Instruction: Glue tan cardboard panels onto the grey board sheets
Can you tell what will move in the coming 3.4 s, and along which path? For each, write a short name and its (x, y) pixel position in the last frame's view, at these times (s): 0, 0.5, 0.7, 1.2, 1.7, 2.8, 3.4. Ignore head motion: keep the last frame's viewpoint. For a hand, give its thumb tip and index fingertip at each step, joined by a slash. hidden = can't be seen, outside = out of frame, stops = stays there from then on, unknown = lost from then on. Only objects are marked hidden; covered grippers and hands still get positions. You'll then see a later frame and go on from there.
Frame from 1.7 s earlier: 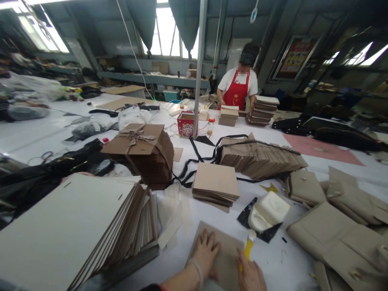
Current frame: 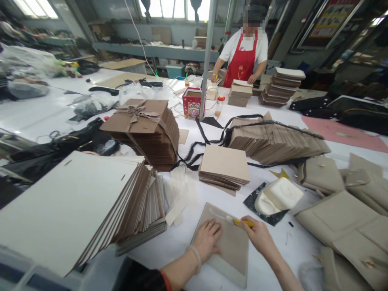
yellow glue brush: (241, 222) (250, 228) (253, 231) (264, 238) (256, 247) (273, 233) (267, 227)
translucent white strip: hidden hidden hidden (191, 192) (233, 251) (237, 218) (233, 213)
left hand: (223, 257)/(225, 231) (196, 205)/(195, 205) (197, 202)/(194, 203) (197, 199)/(197, 202) (234, 261)/(236, 234) (220, 210)/(212, 213) (213, 207)/(208, 211)

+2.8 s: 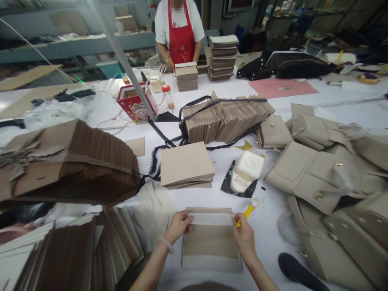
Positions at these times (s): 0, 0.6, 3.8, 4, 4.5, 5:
yellow glue brush: (247, 213) (243, 206) (232, 221) (230, 272) (255, 247) (249, 220)
translucent white strip: (210, 219) (209, 211) (199, 226) hidden hidden hidden
grey slotted board sheet: (13, 259) (13, 259) hidden hidden outside (210, 251)
left hand: (195, 215)/(190, 221) (191, 212)/(188, 218) outside outside (183, 250)/(184, 236) (189, 233)/(187, 232)
right hand: (234, 219)/(234, 223) (228, 212)/(230, 216) (218, 239)/(221, 235) outside (239, 258)/(249, 263) (231, 226)/(235, 230)

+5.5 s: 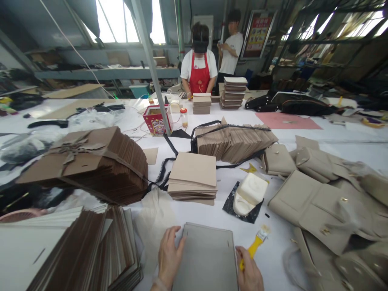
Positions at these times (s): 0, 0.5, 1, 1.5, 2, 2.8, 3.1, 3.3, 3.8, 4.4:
yellow glue brush: (255, 246) (256, 237) (257, 226) (263, 226) (272, 217) (251, 209) (246, 218) (235, 209) (209, 188) (178, 163)
grey slotted board sheet: (207, 260) (206, 248) stops
left hand: (183, 235)/(180, 229) (196, 189)/(193, 176) (195, 189)/(194, 189) (189, 187)/(193, 185) (194, 186)/(196, 187) (194, 187)/(198, 184) (193, 192)/(198, 183) (193, 195)/(198, 184) (195, 198)/(197, 184) (192, 186)/(196, 182)

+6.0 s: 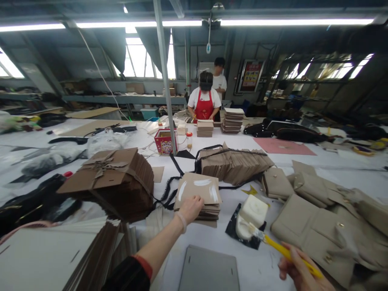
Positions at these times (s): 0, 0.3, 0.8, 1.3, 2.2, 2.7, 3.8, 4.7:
yellow glue brush: (279, 248) (268, 262) (263, 281) outside outside outside outside (251, 290)
tan cardboard panel: (198, 190) (198, 181) (211, 256) outside (209, 286) stops
left hand: (202, 204)/(201, 205) (190, 191)/(189, 190) (187, 266)/(180, 257) outside (180, 284)/outside (181, 284)/outside (182, 283)/outside (179, 286)/outside
right hand: (292, 251)/(284, 247) (259, 255)/(251, 253) outside outside outside stops

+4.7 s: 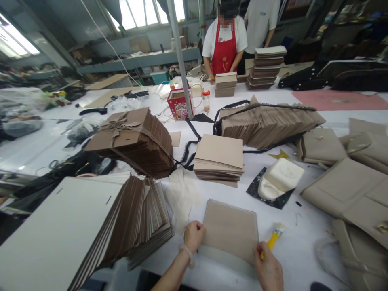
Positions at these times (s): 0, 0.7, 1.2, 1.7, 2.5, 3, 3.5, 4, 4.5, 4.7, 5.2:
yellow glue brush: (272, 240) (272, 241) (273, 244) (232, 216) (256, 219) (260, 221) (265, 223) (243, 203) (232, 205) (239, 204) (234, 210)
translucent white strip: hidden hidden hidden hidden hidden hidden (189, 199) (218, 216) (205, 231) (205, 227) (202, 223)
left hand: (203, 227)/(204, 231) (202, 227)/(202, 228) (234, 249)/(231, 228) (234, 248)/(232, 227) (223, 235)/(223, 227) (183, 208)/(185, 205) (187, 204)/(189, 207) (210, 219)/(209, 225) (213, 219)/(218, 224) (213, 221)/(214, 230) (201, 215)/(206, 223)
right hand: (256, 249)/(257, 254) (257, 249)/(257, 254) (263, 252)/(258, 243) (232, 219)/(228, 213) (257, 223)/(255, 217) unknown

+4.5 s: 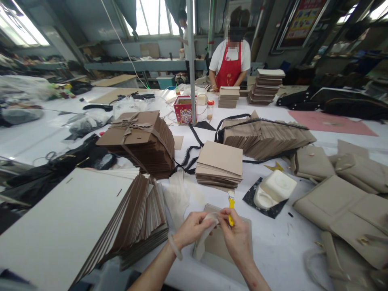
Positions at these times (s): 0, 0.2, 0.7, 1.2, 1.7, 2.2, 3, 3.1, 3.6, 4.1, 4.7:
yellow glue brush: (232, 208) (238, 208) (233, 213) (219, 206) (215, 200) (215, 188) (247, 212) (252, 224) (267, 236) (263, 225) (263, 224)
translucent white strip: (206, 230) (205, 227) (202, 223) (196, 214) (195, 209) (189, 205) (213, 229) (218, 239) (229, 230) (228, 218) (227, 217)
left hand: (214, 219)/(217, 226) (213, 222)/(212, 231) (202, 215)/(206, 224) (192, 210)/(196, 212) (194, 208)/(196, 206) (187, 197)/(188, 200) (217, 229)/(217, 230) (222, 240)/(219, 242) (217, 223)/(211, 225) (212, 210)/(208, 214) (211, 209)/(207, 214)
right hand: (220, 215)/(221, 216) (219, 216)/(224, 215) (217, 218)/(220, 218) (204, 214)/(207, 216) (202, 207)/(205, 208) (202, 194)/(204, 195) (227, 218)/(236, 220) (234, 230)/(242, 234) (251, 233)/(254, 239) (248, 225)/(249, 228) (247, 223)/(249, 226)

